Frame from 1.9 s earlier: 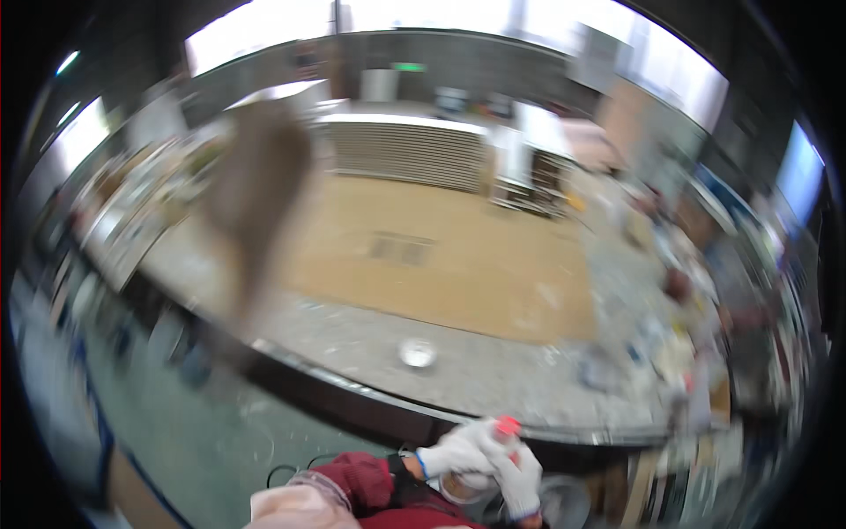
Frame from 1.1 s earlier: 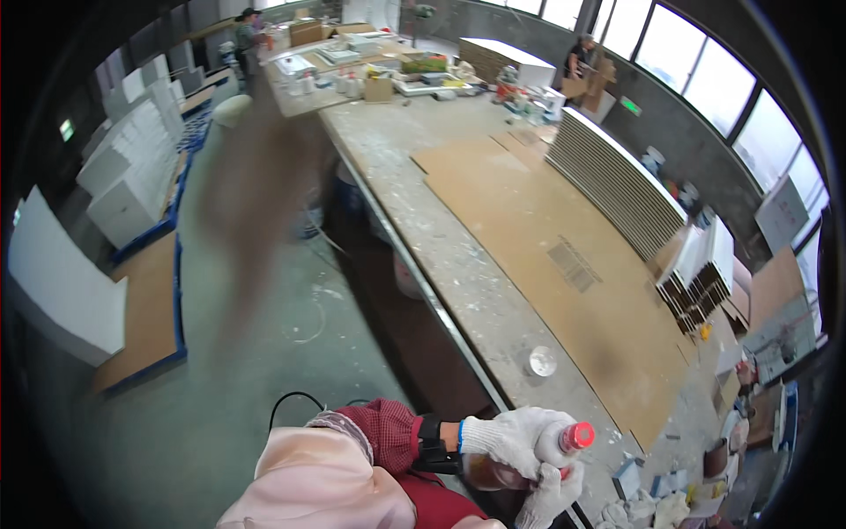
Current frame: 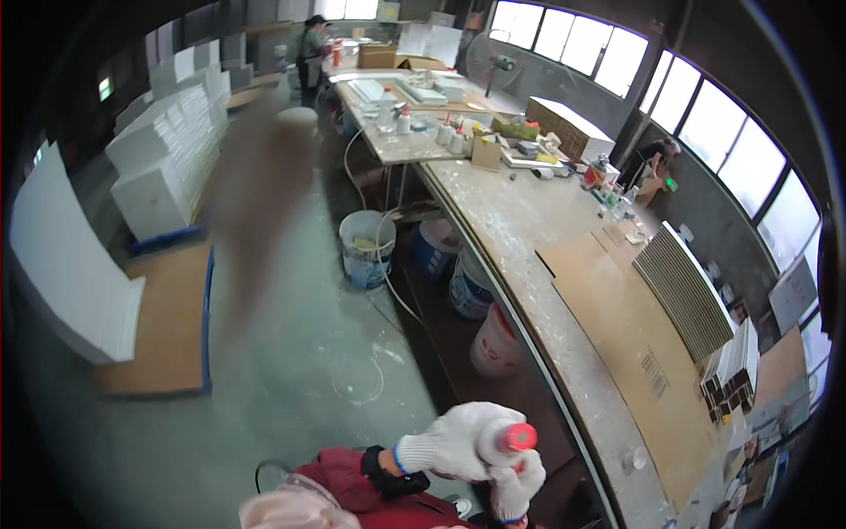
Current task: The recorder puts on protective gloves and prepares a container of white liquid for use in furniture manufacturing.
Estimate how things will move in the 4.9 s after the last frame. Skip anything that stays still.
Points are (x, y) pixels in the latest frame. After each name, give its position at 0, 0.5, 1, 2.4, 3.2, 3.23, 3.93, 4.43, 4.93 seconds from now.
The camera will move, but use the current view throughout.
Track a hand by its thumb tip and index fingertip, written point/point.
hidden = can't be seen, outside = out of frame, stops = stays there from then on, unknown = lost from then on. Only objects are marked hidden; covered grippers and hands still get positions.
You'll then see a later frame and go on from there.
plastic jug with red cap and handle: (500, 452) (322, 355) (262, 241) (279, 128) (318, 123) (320, 123) (330, 117) stops
left hand: (505, 460)/(509, 428) (340, 366)/(329, 332) (273, 257)/(261, 227) (283, 136)/(284, 122) (320, 125)/(325, 125) (321, 124)/(327, 123) (327, 117)/(336, 117) stops
right hand: (486, 463)/(497, 460) (321, 367)/(335, 359) (261, 265)/(274, 253) (276, 135)/(281, 135) (316, 122)/(322, 127) (317, 123)/(324, 127) (325, 119)/(338, 122) (325, 119)/(340, 122) (326, 124)/(333, 128)

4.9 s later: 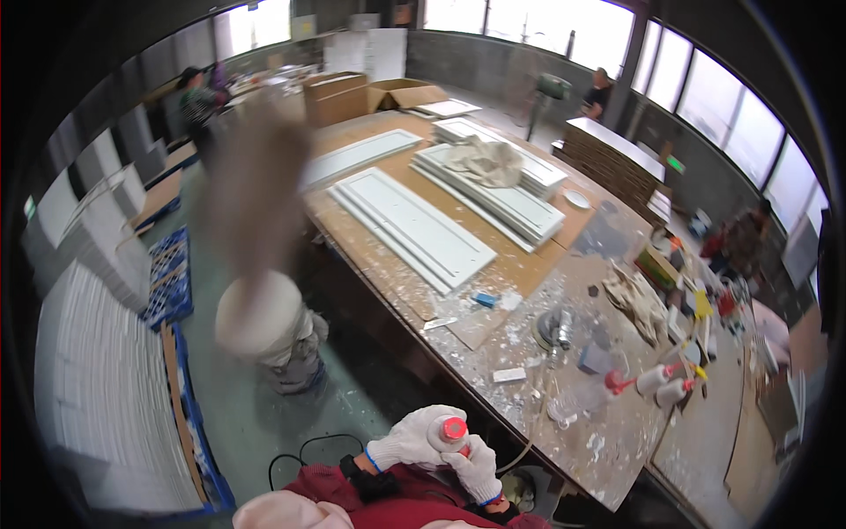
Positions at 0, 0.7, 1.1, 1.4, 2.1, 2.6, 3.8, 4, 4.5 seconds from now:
plastic jug with red cap and handle: (446, 435) (422, 484) outside outside outside outside outside outside outside
left hand: (446, 459)/(457, 419) (432, 496)/(432, 470) outside/(385, 524) outside outside outside outside outside outside
right hand: (437, 453)/(452, 445) (422, 508)/(435, 501) outside outside outside outside outside outside outside

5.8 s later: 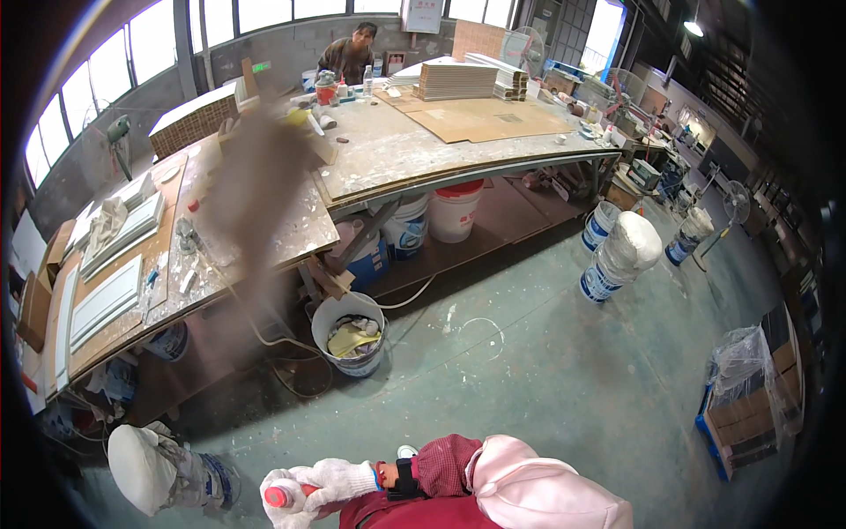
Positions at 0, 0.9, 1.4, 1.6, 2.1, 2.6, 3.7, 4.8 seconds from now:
left hand: (311, 499)/(274, 475) (320, 493)/(285, 477) (322, 496)/(287, 478) (322, 499)/(286, 480) (329, 497)/(285, 481) (324, 496)/(288, 484) (325, 492)/(289, 474) (308, 499)/(272, 486)
right hand: (305, 510)/(279, 477) (314, 505)/(284, 469) (315, 503)/(309, 488) (314, 504)/(307, 487) (312, 507)/(286, 476) (315, 507)/(287, 475) (316, 503)/(288, 470) (289, 476)/(289, 476)

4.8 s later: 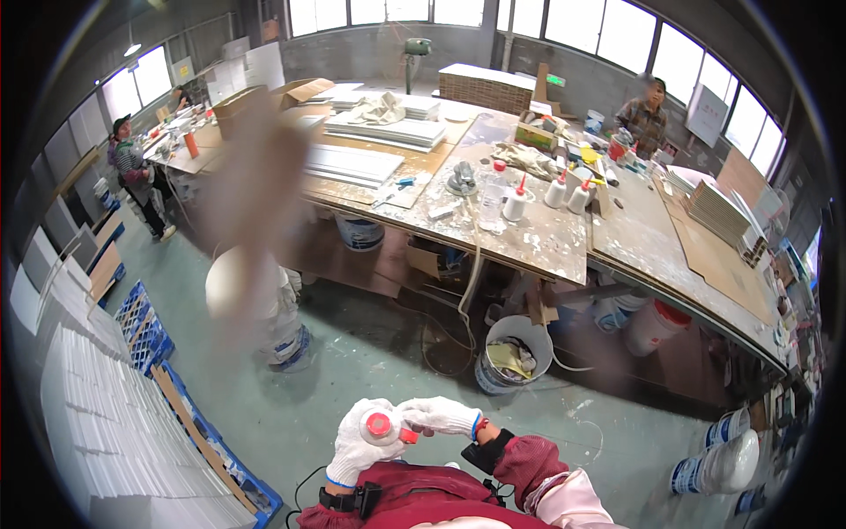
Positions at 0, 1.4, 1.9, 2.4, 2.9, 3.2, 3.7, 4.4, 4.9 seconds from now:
plastic jug with red cap and handle: (379, 427) (398, 431) (388, 434) (373, 429) (380, 429) (381, 430) (377, 435) (382, 434) (386, 433)
right hand: (402, 417)/(394, 415) (415, 428)/(409, 419) (455, 298)/(467, 267) (407, 448)/(384, 428) (403, 452)/(398, 433) (403, 454)/(399, 437) (401, 457)/(392, 437) (404, 454)/(397, 437) (407, 458)/(402, 440)

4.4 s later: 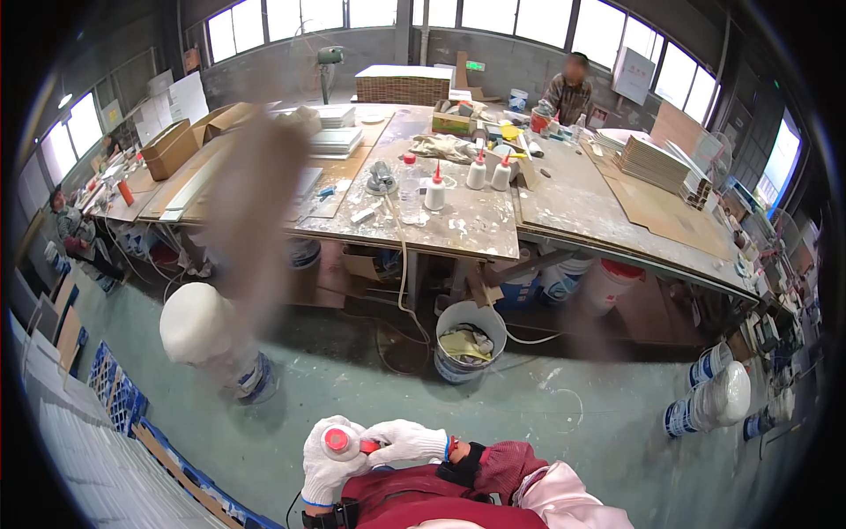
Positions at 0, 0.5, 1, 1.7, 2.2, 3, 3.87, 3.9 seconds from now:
plastic jug with red cap and handle: (341, 443) (346, 442) (347, 442) (346, 446) (346, 446) (330, 441) (239, 352) (237, 344)
right hand: (368, 458)/(358, 443) (371, 462)/(364, 446) (374, 459)/(365, 447) (372, 465)/(364, 450) (371, 465)/(367, 452) (363, 462)/(355, 446) (358, 370)/(368, 371) (355, 360)/(366, 361)

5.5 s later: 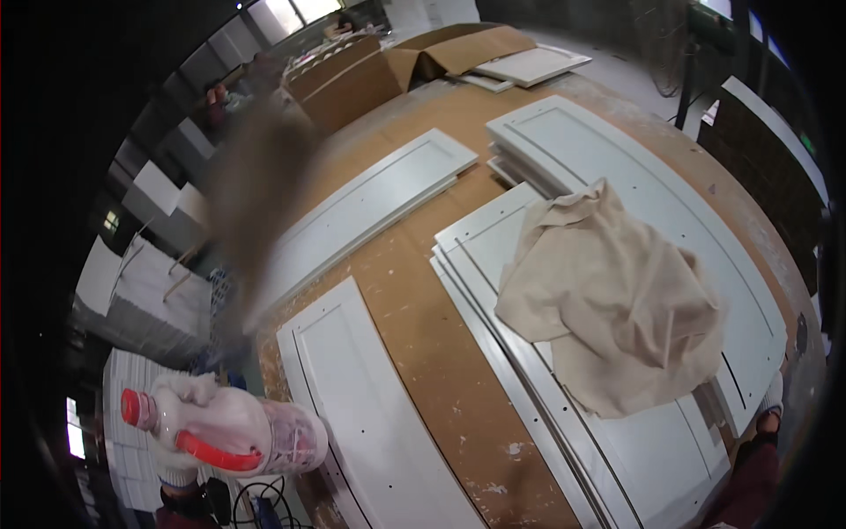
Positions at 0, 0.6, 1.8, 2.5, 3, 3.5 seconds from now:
plastic jug with red cap and handle: (231, 431) (214, 450) (189, 509) (225, 517) outside outside
round white plastic lid: (773, 390) (754, 433) hidden hidden outside outside
left hand: (197, 462)/(171, 399) (218, 477)/(183, 419) (196, 525)/(171, 488) (208, 503)/(202, 477) (219, 518)/(213, 497) outside/(208, 522)
right hand: (745, 372)/(745, 364) (739, 426)/(746, 410) unknown

